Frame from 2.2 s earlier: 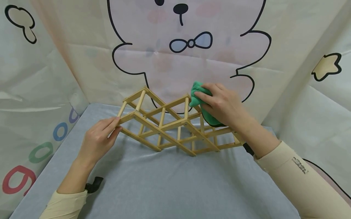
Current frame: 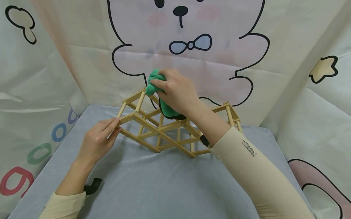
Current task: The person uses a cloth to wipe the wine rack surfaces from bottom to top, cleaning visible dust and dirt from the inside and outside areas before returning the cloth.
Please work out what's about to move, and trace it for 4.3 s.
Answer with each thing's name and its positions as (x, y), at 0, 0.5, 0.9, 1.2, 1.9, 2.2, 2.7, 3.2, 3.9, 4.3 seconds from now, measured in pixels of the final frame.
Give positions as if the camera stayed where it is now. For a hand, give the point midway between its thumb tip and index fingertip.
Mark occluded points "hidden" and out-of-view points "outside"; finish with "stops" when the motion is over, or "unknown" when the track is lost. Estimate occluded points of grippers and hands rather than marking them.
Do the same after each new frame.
green cloth with black trim: (162, 95) (157, 105) (160, 108) (159, 108) (167, 94) (185, 89) (234, 90) (262, 111) (270, 147) (268, 156)
left hand: (122, 124) (122, 124) (121, 125) (121, 125) (121, 124) (121, 123) (147, 113) (179, 118) (192, 123) (193, 125)
right hand: (157, 87) (151, 98) (154, 101) (153, 100) (159, 85) (179, 77) (233, 73) (265, 97) (274, 133) (271, 143)

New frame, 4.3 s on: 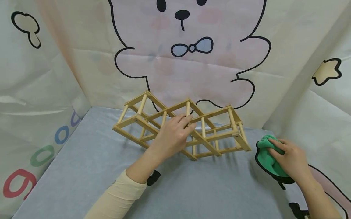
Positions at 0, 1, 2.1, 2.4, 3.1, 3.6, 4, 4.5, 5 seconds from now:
green cloth with black trim: (270, 158) (274, 160) (272, 163) (272, 163) (271, 167) (269, 174) (253, 182) (235, 180) (238, 179)
left hand: (195, 127) (182, 130) (175, 127) (175, 127) (176, 129) stops
right hand: (274, 145) (278, 146) (276, 149) (276, 149) (278, 154) (276, 167) (255, 179) (235, 186) (237, 185)

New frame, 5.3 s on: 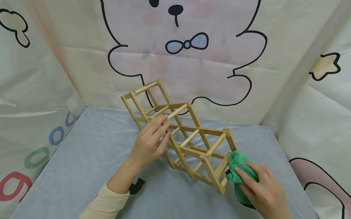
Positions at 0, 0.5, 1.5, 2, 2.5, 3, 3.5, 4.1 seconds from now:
green cloth with black trim: (241, 175) (245, 173) (234, 156) (223, 165) (224, 170) (231, 182) (236, 183) (244, 173)
right hand: (241, 177) (248, 165) (234, 145) (223, 161) (221, 178) (228, 194) (232, 192) (242, 176)

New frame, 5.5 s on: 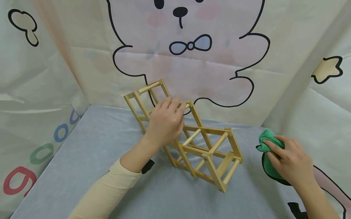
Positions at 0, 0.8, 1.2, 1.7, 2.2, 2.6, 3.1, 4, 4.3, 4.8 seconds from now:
wooden lattice wine rack: (180, 133) (180, 132) (180, 132) (182, 133) (183, 136) (184, 139) (182, 141) (178, 141) (177, 139) (177, 137)
green cloth with black trim: (271, 155) (272, 156) (272, 158) (271, 159) (273, 159) (274, 158) (276, 160) (275, 162) stops
left hand: (185, 109) (188, 111) (185, 113) (187, 110) (191, 110) (193, 111) (195, 113) (199, 118) stops
right hand: (271, 147) (271, 148) (271, 150) (270, 150) (272, 152) (274, 151) (276, 152) (275, 153) stops

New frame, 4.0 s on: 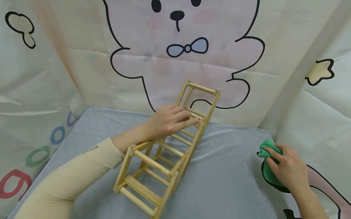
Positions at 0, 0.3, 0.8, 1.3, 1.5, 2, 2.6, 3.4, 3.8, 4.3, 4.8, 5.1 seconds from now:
wooden lattice wine rack: (175, 142) (175, 140) (175, 138) (175, 138) (174, 138) (175, 139) (175, 139) (175, 139) (175, 139) (175, 131) (174, 127) (175, 128)
left hand: (196, 120) (195, 119) (197, 121) (198, 120) (197, 121) (197, 119) (163, 105) (164, 149) (166, 151) (151, 134) (143, 127) (152, 135)

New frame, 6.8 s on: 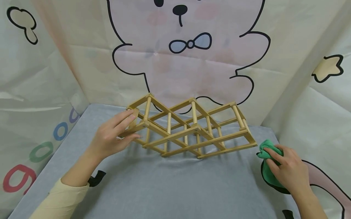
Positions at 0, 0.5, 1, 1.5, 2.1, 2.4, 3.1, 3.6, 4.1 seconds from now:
green cloth with black trim: (271, 162) (270, 163) (267, 165) (259, 170) (225, 168) (217, 165) (206, 164) (196, 164) (193, 161)
left hand: (140, 127) (127, 133) (129, 135) stops
right hand: (270, 154) (271, 156) (267, 160) (259, 167) (222, 173) (212, 170) (199, 169) (192, 167) (188, 165)

